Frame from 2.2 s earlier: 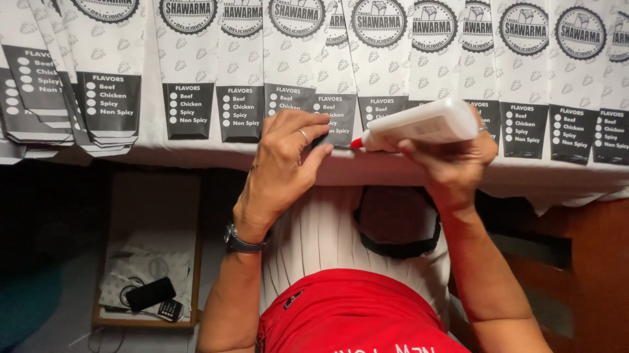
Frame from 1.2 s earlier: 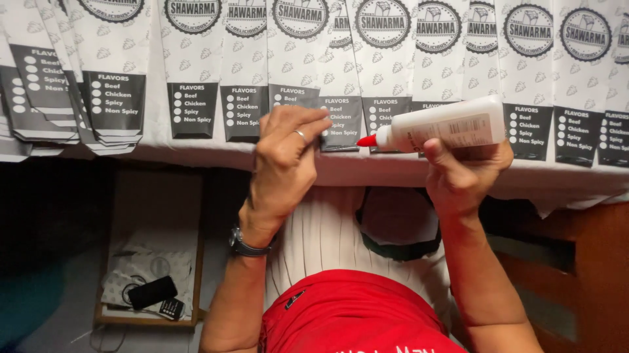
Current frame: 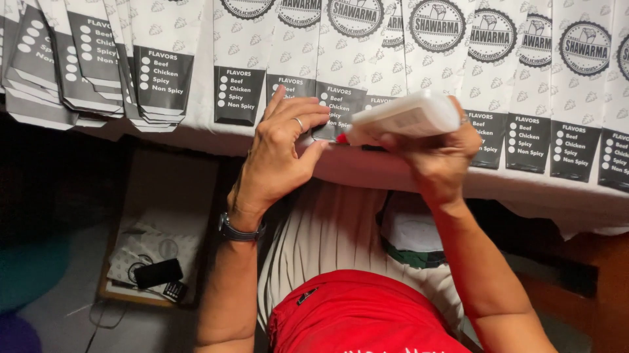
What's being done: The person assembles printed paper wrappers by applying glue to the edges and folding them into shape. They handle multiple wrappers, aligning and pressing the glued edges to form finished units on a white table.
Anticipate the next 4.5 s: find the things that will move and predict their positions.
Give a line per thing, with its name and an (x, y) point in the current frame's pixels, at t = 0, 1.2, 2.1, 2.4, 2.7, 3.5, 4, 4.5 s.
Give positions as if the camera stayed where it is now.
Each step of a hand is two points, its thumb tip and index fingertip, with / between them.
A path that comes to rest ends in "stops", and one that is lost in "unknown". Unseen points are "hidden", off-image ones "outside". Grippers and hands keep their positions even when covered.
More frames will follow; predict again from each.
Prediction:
white glue bottle with red tip: (403, 120) (434, 114) (363, 103) (363, 106) (331, 102) (310, 93) (251, 85) (288, 89)
left hand: (325, 144)/(328, 122) (290, 109)/(302, 105) (286, 129)/(287, 113) (286, 125)/(288, 115) (262, 124)/(285, 115) (225, 119)/(230, 101) (211, 135)/(228, 121) (232, 119)/(230, 103)
right hand: (382, 137)/(411, 115) (416, 130)/(444, 118) (341, 122)/(373, 100) (345, 124)/(377, 102) (316, 124)/(343, 109) (292, 116)/(320, 86) (238, 108)/(265, 100) (269, 114)/(299, 82)

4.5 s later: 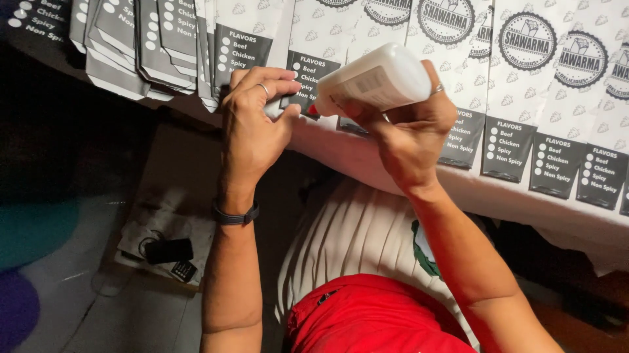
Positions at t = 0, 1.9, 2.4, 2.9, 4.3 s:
white glue bottle with red tip: (371, 82) outside outside stops
right hand: (349, 106)/(387, 77) outside outside outside outside

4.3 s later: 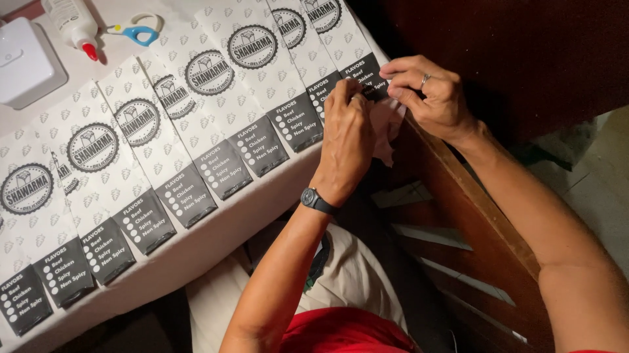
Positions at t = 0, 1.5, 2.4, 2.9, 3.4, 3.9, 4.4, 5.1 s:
left hand: (366, 111)/(365, 107) (376, 103)/(360, 92) (327, 131)/(327, 119) (335, 134)/(330, 124) (330, 127)/(329, 125) (336, 123)/(330, 126) (319, 127)/(323, 120) (335, 119)/(330, 117)
right hand: (388, 86)/(388, 88) (381, 79)/(387, 68) (362, 106)/(350, 98) (346, 123)/(342, 114) (346, 116)/(346, 114) (345, 109)/(354, 114) (341, 113)/(349, 99) (347, 103)/(345, 103)

